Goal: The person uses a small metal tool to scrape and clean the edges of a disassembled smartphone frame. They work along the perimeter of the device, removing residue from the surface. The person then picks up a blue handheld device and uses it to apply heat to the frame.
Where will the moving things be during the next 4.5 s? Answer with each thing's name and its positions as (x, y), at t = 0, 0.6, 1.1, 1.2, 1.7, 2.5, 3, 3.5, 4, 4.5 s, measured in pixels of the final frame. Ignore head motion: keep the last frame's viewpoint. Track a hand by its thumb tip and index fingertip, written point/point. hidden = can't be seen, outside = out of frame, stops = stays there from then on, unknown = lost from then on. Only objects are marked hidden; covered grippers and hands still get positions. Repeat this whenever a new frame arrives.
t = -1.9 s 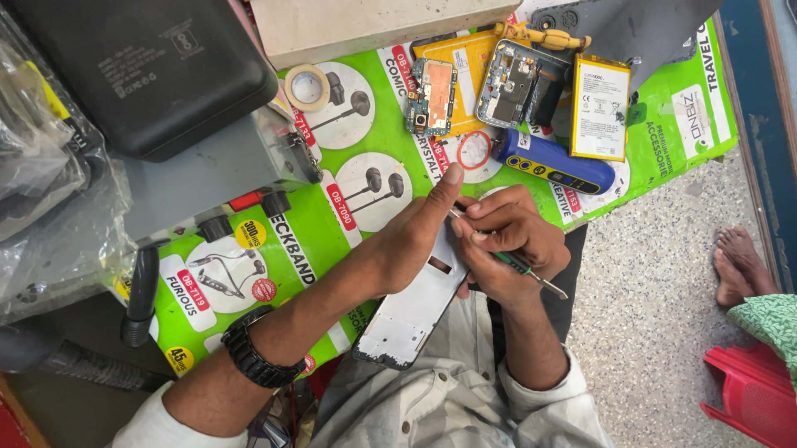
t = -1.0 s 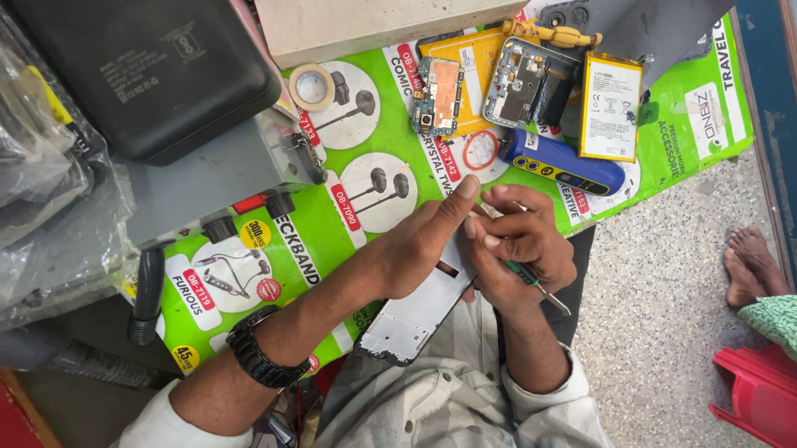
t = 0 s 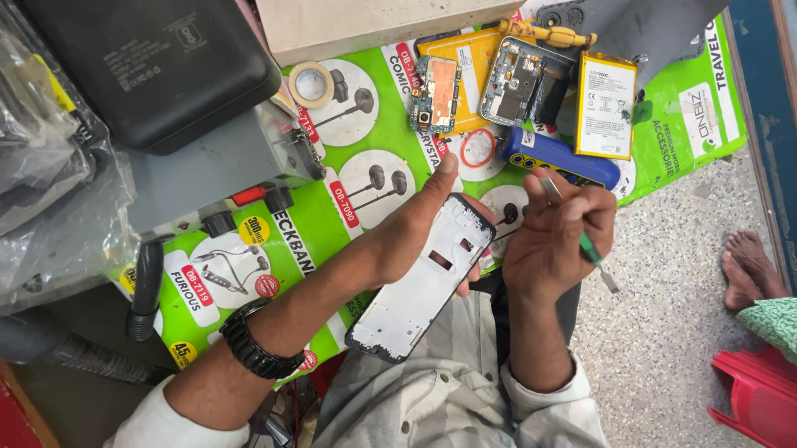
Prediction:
silver smartphone frame with black edges: (422, 279) (411, 290) (413, 288) (412, 288) (410, 287) (420, 258) stops
green-handled metal pry tool: (584, 241) (492, 247) (488, 245) (488, 244) (498, 241) (541, 232) (534, 231) (532, 228) (539, 246) (526, 230)
left hand: (438, 155)/(491, 226) (452, 162)/(479, 237) (453, 171)/(458, 239) (454, 171)/(459, 236) (450, 167)/(445, 237) (414, 137)/(484, 189) (413, 131)/(487, 182) (424, 144)/(490, 194) (409, 131)/(485, 189) (412, 137)/(485, 197)
right hand: (576, 203)/(576, 199) (459, 203)/(467, 190) (458, 203)/(475, 193) (458, 201)/(477, 193) (474, 199)/(492, 194) (512, 204)/(539, 204) (498, 204)/(521, 211) (494, 221)/(523, 210) (506, 207)/(531, 220) (492, 209)/(517, 214)

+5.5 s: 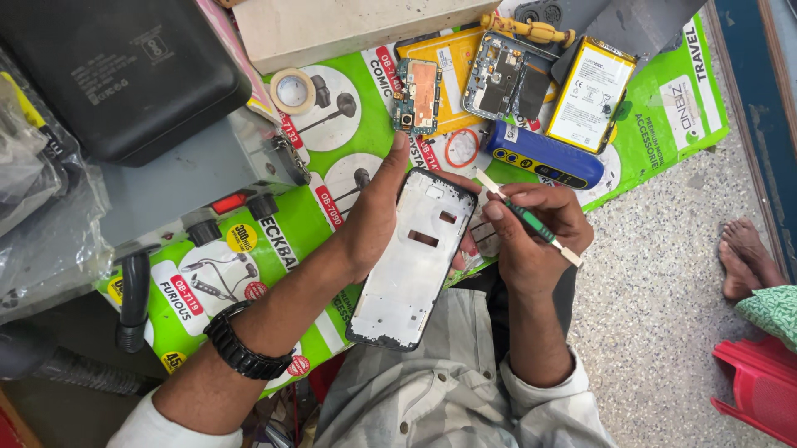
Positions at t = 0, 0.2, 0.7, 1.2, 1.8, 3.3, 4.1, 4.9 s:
silver smartphone frame with black edges: (411, 259) (412, 256) (411, 255) (410, 257) (419, 269) (399, 275) stops
green-handled metal pry tool: (529, 219) (528, 226) (526, 229) (519, 227) (508, 228) (504, 224) (500, 222) (481, 242)
left hand: (394, 134)/(477, 189) (385, 131)/(473, 184) (378, 129)/(477, 184) (378, 130)/(474, 185) (420, 158)/(482, 180) (403, 143)/(489, 192) (406, 142)/(483, 207) (406, 143)/(469, 202)
right hand: (494, 205)/(521, 200) (485, 216)/(510, 206) (491, 198)/(510, 206) (484, 198)/(503, 206) (463, 201)/(489, 206) (464, 199)/(486, 206) (457, 202)/(480, 208) (436, 219)/(465, 231)

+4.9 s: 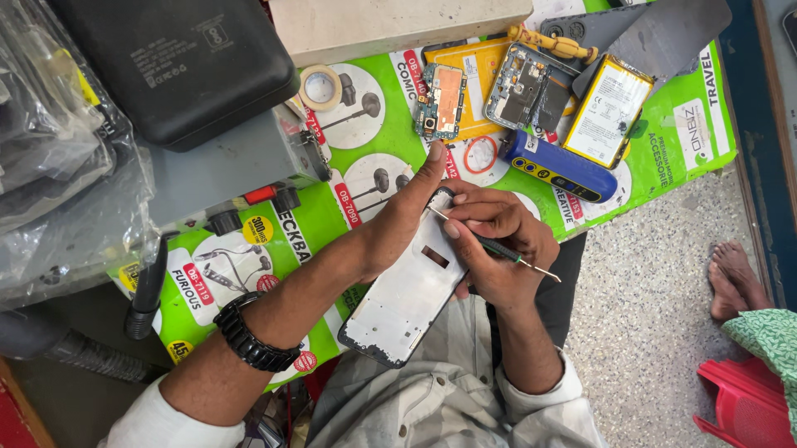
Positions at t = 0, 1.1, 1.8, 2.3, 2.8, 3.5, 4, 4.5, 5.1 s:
silver smartphone frame with black edges: (410, 276) (412, 273) (401, 279) (389, 290) (459, 199) (395, 169) stops
green-handled metal pry tool: (496, 246) (498, 241) (520, 227) (490, 247) (545, 210) (488, 219) (480, 226) (500, 221) (509, 232)
left hand: (431, 146)/(485, 207) (440, 154)/(493, 211) (442, 158)/(487, 211) (453, 180)/(470, 254) (416, 244)/(486, 114) (399, 188)/(416, 131) (398, 182)/(414, 136) stops
right hand: (452, 221)/(480, 235) (454, 213)/(484, 224) (464, 225)/(487, 218) (465, 238)/(480, 247) (517, 180)/(539, 200) (468, 200)/(482, 213) (473, 226)/(479, 222) (489, 217)/(498, 217) (454, 225)/(506, 236)

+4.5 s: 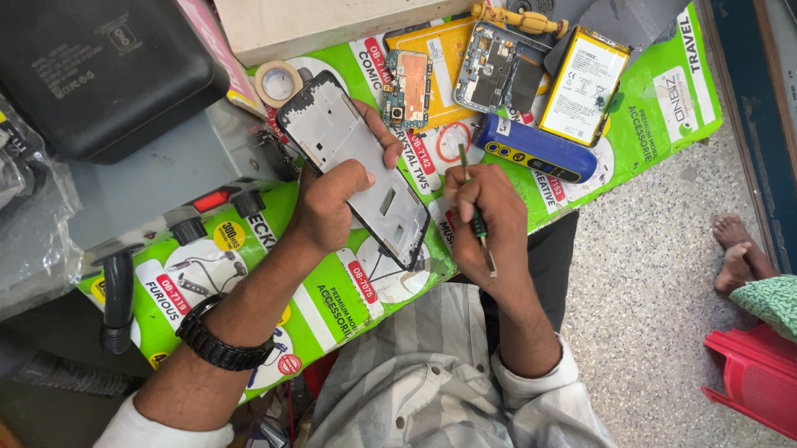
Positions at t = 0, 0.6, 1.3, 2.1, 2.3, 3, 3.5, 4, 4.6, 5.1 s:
silver smartphone frame with black edges: (355, 171) (358, 173) (359, 174) (358, 165) (353, 158) (387, 207) (396, 216) (382, 184) (373, 175) (378, 176)
green-handled metal pry tool: (477, 215) (487, 225) (469, 227) (521, 200) (520, 204) (504, 217) (497, 218) (516, 216) (504, 256) (497, 267)
left hand: (356, 176)/(376, 127) (361, 181)/(380, 130) (364, 180)/(382, 134) (359, 182)/(397, 100) (340, 191)/(404, 74) (280, 104)/(427, 139) (298, 107)/(436, 146) (362, 128)/(358, 52) (361, 140)/(350, 84) (365, 142)/(357, 87)
right hand: (467, 211)/(473, 211) (432, 222)/(484, 230) (432, 220)/(463, 228) (530, 191)/(532, 164) (506, 180)/(523, 170) (487, 189)/(504, 183) (480, 190)/(497, 179) (492, 185)/(510, 176) (470, 231)/(495, 236) (468, 234)/(488, 250)

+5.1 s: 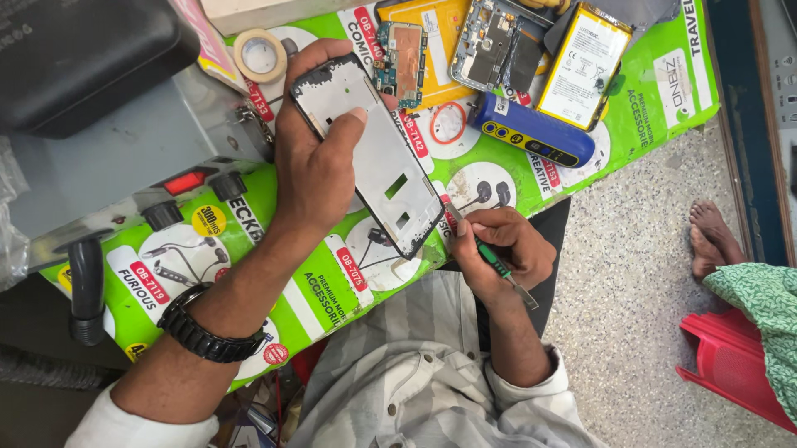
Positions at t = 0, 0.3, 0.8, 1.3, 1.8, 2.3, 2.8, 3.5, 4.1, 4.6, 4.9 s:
silver smartphone frame with black edges: (369, 154) (367, 156) (370, 170) (371, 176) (375, 189) (377, 190) (377, 192) (389, 204) stops
green-handled metal pry tool: (491, 255) (488, 257) (487, 263) (483, 263) (470, 284) (478, 289) (476, 295) (473, 288) (474, 307) (462, 297) (471, 306)
phone circuit board with copper shield: (402, 63) (402, 63) (395, 51) (372, 64) stops
left hand: (355, 115)/(347, 52) (353, 117)/(344, 51) (352, 132)/(350, 65) (353, 136)/(347, 84) (353, 141)/(358, 105) (354, 142)/(360, 105) (356, 149)/(362, 106) (371, 161)/(378, 121) (371, 158)/(379, 112) (371, 153)/(378, 112) (365, 155)/(373, 117)
right hand: (462, 220)/(482, 237) (460, 222)/(483, 242) (449, 228)/(469, 240) (451, 232)/(472, 250) (443, 248)/(462, 269) (448, 252)/(466, 271) (448, 259)/(467, 271) (444, 252)/(461, 268) (449, 268)/(470, 289) (438, 258)/(456, 279) (443, 269)/(459, 286)

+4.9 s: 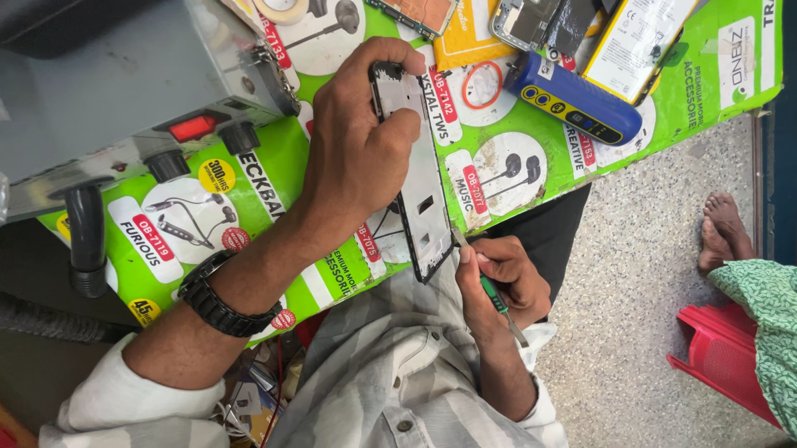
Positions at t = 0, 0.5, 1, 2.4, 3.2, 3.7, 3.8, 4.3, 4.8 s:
green-handled metal pry tool: (491, 290) (491, 295) (490, 275) (495, 271) (498, 269) (501, 264) (498, 267) (503, 253) (503, 266)
right hand: (465, 248)/(481, 269) (461, 242)/(484, 270) (466, 240)/(488, 265) (464, 226)/(484, 252) (467, 228)/(480, 242) (468, 218)/(487, 245) (466, 217)/(489, 248) (471, 222)/(488, 244) (470, 214)/(495, 247)

